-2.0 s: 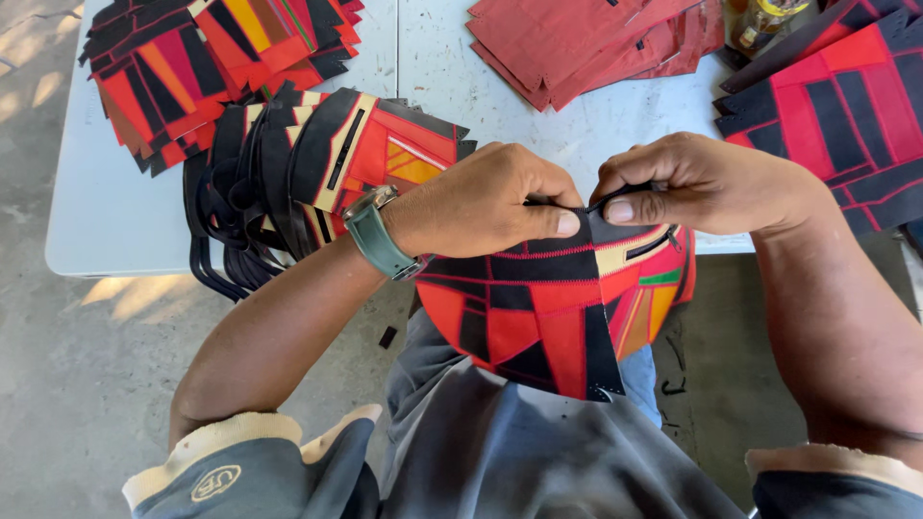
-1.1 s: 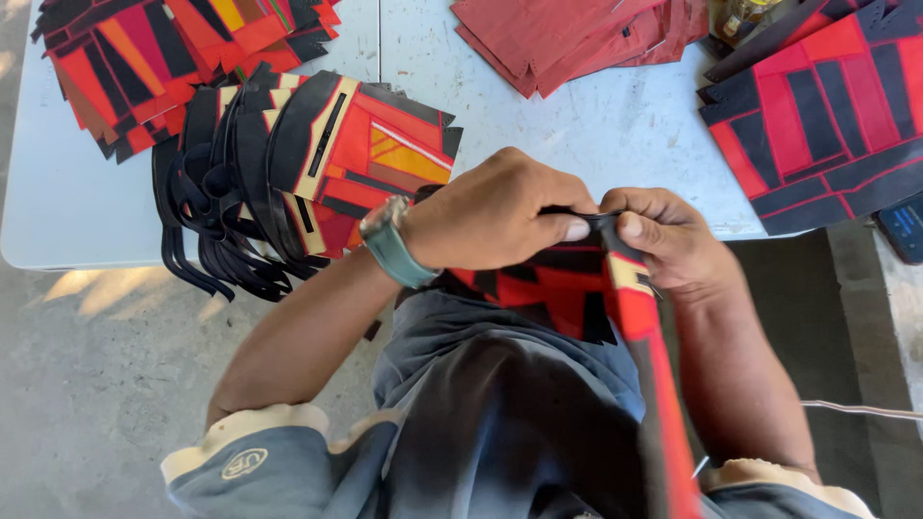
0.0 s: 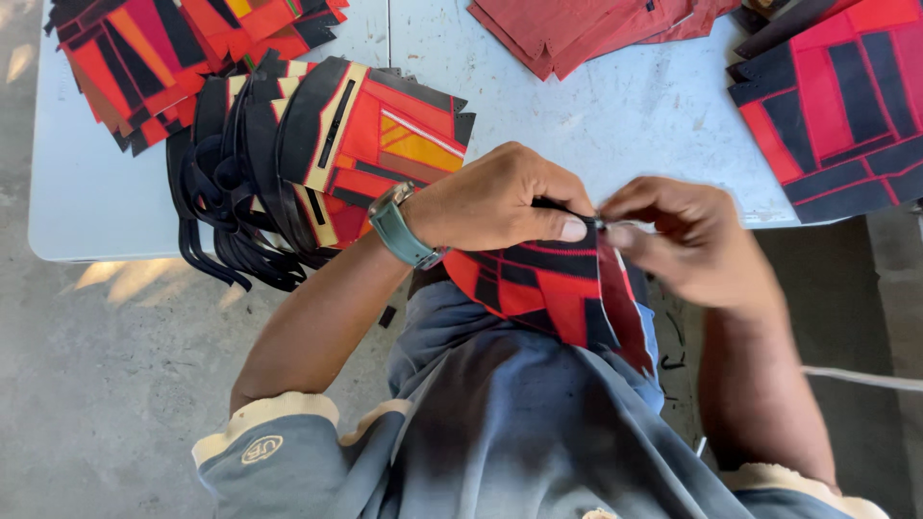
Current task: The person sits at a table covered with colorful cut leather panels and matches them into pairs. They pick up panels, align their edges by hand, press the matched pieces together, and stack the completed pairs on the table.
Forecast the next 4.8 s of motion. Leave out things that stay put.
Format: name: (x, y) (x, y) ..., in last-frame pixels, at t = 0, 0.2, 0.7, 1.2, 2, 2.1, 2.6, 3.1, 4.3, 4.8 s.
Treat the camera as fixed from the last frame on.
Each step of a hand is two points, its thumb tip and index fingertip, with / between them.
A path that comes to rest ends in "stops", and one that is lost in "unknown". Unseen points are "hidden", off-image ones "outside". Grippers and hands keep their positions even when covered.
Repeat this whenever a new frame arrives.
joined patchwork panel pair with green stripe: (570, 288) (583, 316) (593, 308) (570, 349) (590, 225) (580, 202) (584, 212) (582, 215) (579, 207) (575, 206)
left hand: (583, 237)/(590, 222) (595, 249)/(606, 238) (595, 252)/(591, 242) (592, 265)/(585, 253) (580, 144)/(569, 137) (559, 124)/(550, 104) (566, 214)/(570, 176) (568, 219)/(573, 179) (550, 138)/(558, 130) (574, 135)/(561, 137)
right hand: (606, 233)/(599, 221) (631, 261)/(612, 230) (629, 252)/(626, 251) (616, 288)/(619, 271) (608, 166)/(607, 125) (607, 150)/(604, 109) (584, 147)/(581, 147) (577, 140)/(576, 137) (582, 195)/(590, 154) (581, 188)/(590, 156)

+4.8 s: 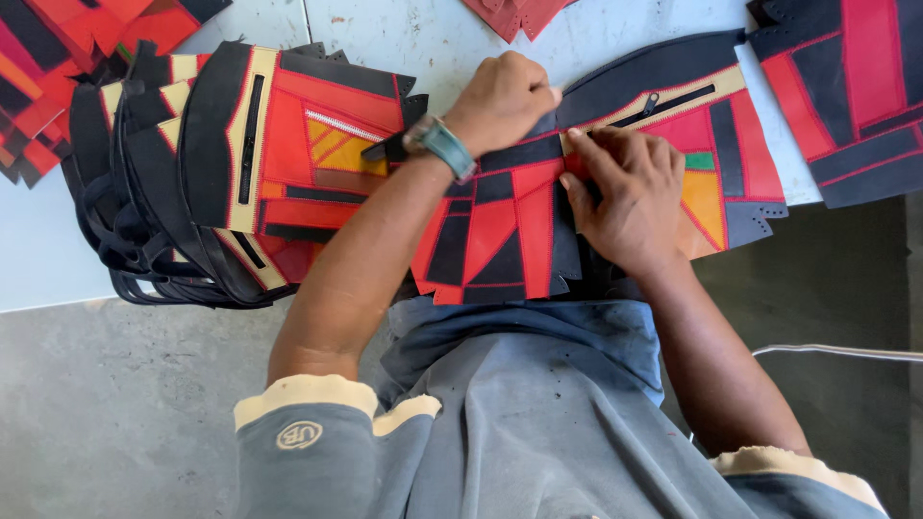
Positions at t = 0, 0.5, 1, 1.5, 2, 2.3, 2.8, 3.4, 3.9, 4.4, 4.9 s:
joined patchwork panel pair with green stripe: (562, 187) (569, 196) (570, 193) (565, 194) (567, 193) (571, 197) (589, 184) outside outside stops
zippered patchwork panel with white stripe: (303, 156) (303, 156) (303, 156) (303, 156) (303, 156) (303, 156) (303, 156) (303, 156) (303, 156) (349, 148) (476, 138)
left hand: (557, 97)/(540, 98) (531, 128)/(526, 111) (530, 127)/(529, 98) (540, 138)/(546, 121) (557, 138)/(548, 129) (529, 123)/(507, 122) (469, 273)/(452, 254) outside outside (307, 110)/(242, 55) outside
right hand: (568, 173)/(577, 133) (552, 111)/(563, 107) (562, 106)/(572, 93) (563, 208)/(581, 162) (559, 210)/(581, 167) (568, 276)/(583, 254) (713, 225)/(698, 191) outside (306, 116)/outside (425, 88)/(449, 44) (535, 74)/(547, 45)

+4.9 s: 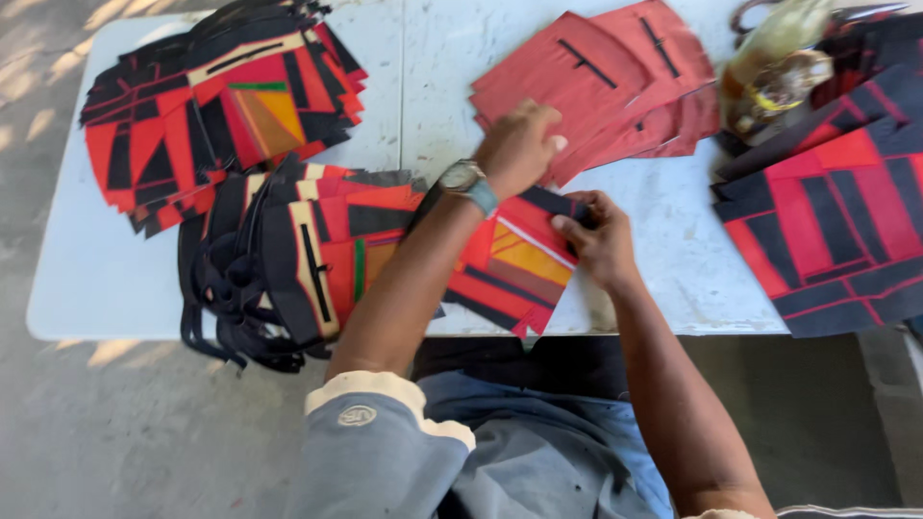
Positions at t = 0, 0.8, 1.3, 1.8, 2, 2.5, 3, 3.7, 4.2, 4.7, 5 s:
zippered patchwork panel with white stripe: (508, 257) (593, 249) (618, 239) (612, 197) (609, 179) (613, 230) (602, 220) (599, 222) (617, 233) (614, 240) (614, 245)
red and black patchwork panel with pink backing: (562, 79) (562, 79) (550, 69) (646, 217) (654, 255) (684, 303) (676, 320) (684, 328) (666, 372) (659, 372) (655, 374)
left hand: (556, 138)/(550, 115) (524, 155)/(508, 131) (539, 85)/(539, 74) (600, 297)/(593, 283) (538, 268)/(530, 263) (550, 252)/(552, 239) (532, 278)/(537, 262) (520, 278)/(517, 290) (549, 302)/(553, 307) (551, 311)/(557, 316) (551, 313)/(557, 316)
right hand: (555, 219)/(565, 202) (660, 216)/(673, 196) (620, 256)/(638, 215) (641, 299)/(633, 262) (706, 304)/(702, 292) (699, 334)/(704, 301) (648, 360)/(643, 336) (629, 378)/(617, 372) (628, 428)/(620, 418) (621, 430)/(613, 420) (620, 431)/(612, 418)

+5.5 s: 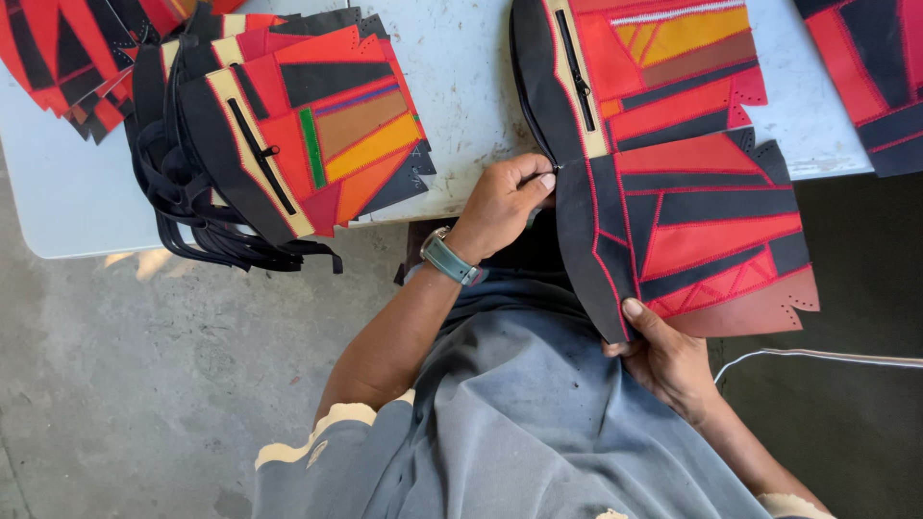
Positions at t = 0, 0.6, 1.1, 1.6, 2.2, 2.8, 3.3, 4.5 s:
zippered patchwork panel with white stripe: (635, 72) (628, 61) (617, 38) (616, 41) (605, 40) (598, 43) (595, 57) (592, 74)
red and black patchwork panel with pink backing: (682, 238) (669, 232) (650, 201) (649, 201) (631, 205) (625, 193) (619, 191) (606, 189)
left hand: (553, 177)/(561, 182) (555, 149)/(540, 168) (516, 173)/(528, 156) (514, 173)/(522, 159) (515, 149)/(510, 160) (498, 200)/(502, 173) (499, 235)/(505, 215) (500, 267)/(493, 245)
right hand: (636, 303)/(620, 306) (615, 295)/(606, 288) (596, 273)/(591, 269) (594, 273)/(590, 269) (574, 272)/(567, 282) (567, 260)/(560, 271) (561, 255)/(556, 263) (536, 251)/(540, 274)

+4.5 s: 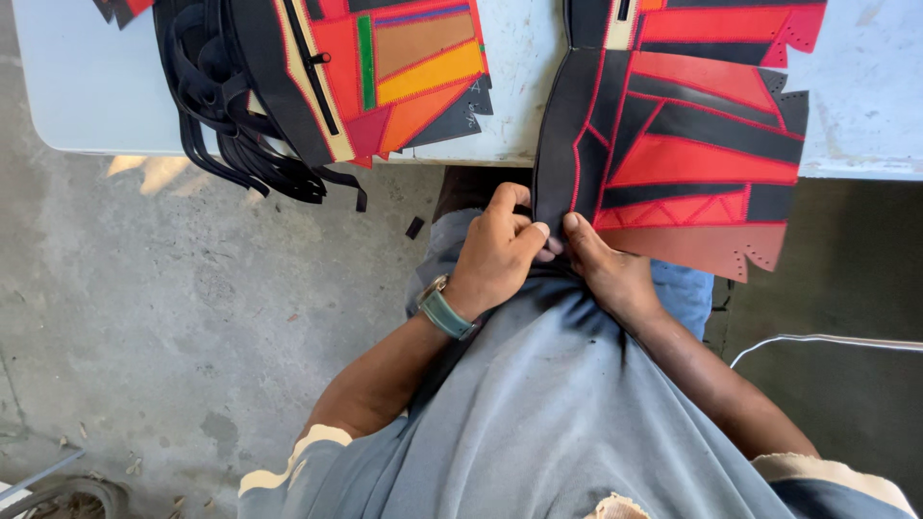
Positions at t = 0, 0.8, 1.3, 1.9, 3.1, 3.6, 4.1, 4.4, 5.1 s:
zippered patchwork panel with white stripe: (692, 22) outside outside (644, 1) (713, 92) (718, 94) (756, 67) (773, 56) (785, 46)
red and black patchwork panel with pink backing: (666, 159) (666, 168) (649, 171) (508, 128) (542, 138) (550, 136) (557, 135) stops
left hand: (541, 224)/(535, 202) (553, 194)/(534, 217) (568, 99)/(563, 115) (518, 25)/(510, 11) (585, 39)/(586, 32) (602, 17)/(603, 22) (621, 19)/(620, 22) (624, 19)/(624, 16) (639, 23)/(632, 22)
right hand: (576, 215)/(574, 239) (589, 226)/(584, 251) (592, 223)/(583, 257) (576, 2)/outside (641, 4)/outside (642, 20)/(633, 10) (643, 41)/(662, 30) (666, 43)/(664, 32) (656, 35)/(664, 24)

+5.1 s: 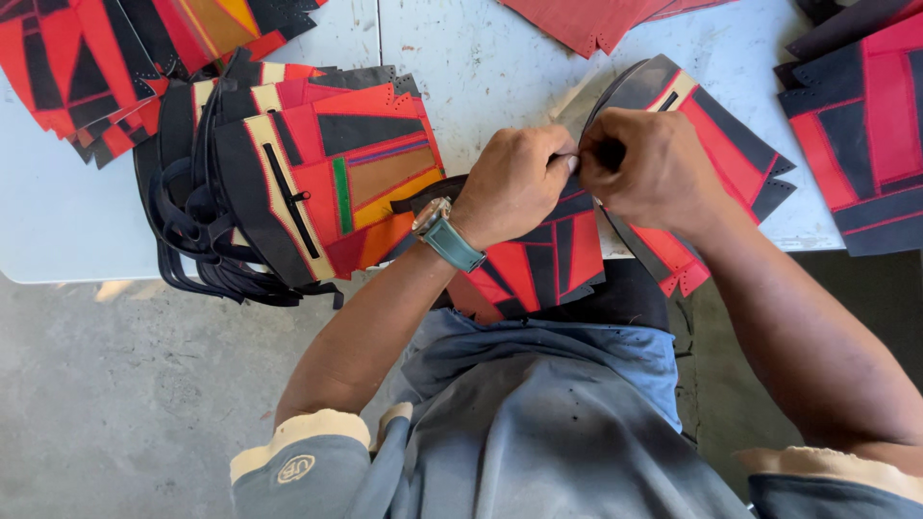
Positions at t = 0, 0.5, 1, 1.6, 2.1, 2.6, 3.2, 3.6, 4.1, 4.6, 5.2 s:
zippered patchwork panel with white stripe: (689, 173) (688, 171) (691, 172) (689, 169) (688, 170) (658, 186) (677, 226) (680, 220) (694, 222) (699, 242) (687, 235)
red and black patchwork panel with pink backing: (522, 242) (521, 245) (522, 248) (518, 246) (514, 234) (519, 225) (503, 245) (508, 254) (511, 264) (516, 274) (516, 274)
left hand: (574, 157)/(568, 154) (562, 162)/(564, 157) (561, 156)/(562, 151) (566, 146)/(550, 152) (484, 242)/(456, 245) (476, 279)/(461, 262) (461, 257)/(441, 244) (526, 211)/(514, 174) (577, 170)/(574, 165) (580, 195)/(582, 202) (589, 195)/(585, 200)
right hand: (588, 164)/(594, 155) (597, 176)/(597, 173) (601, 177)/(605, 176) (689, 239)/(684, 254) (712, 268)/(742, 278) (675, 191)/(691, 166) (625, 177)/(624, 155) (580, 186)/(574, 167) (588, 193)/(597, 174) (618, 225)/(597, 210) (663, 171)/(670, 168)

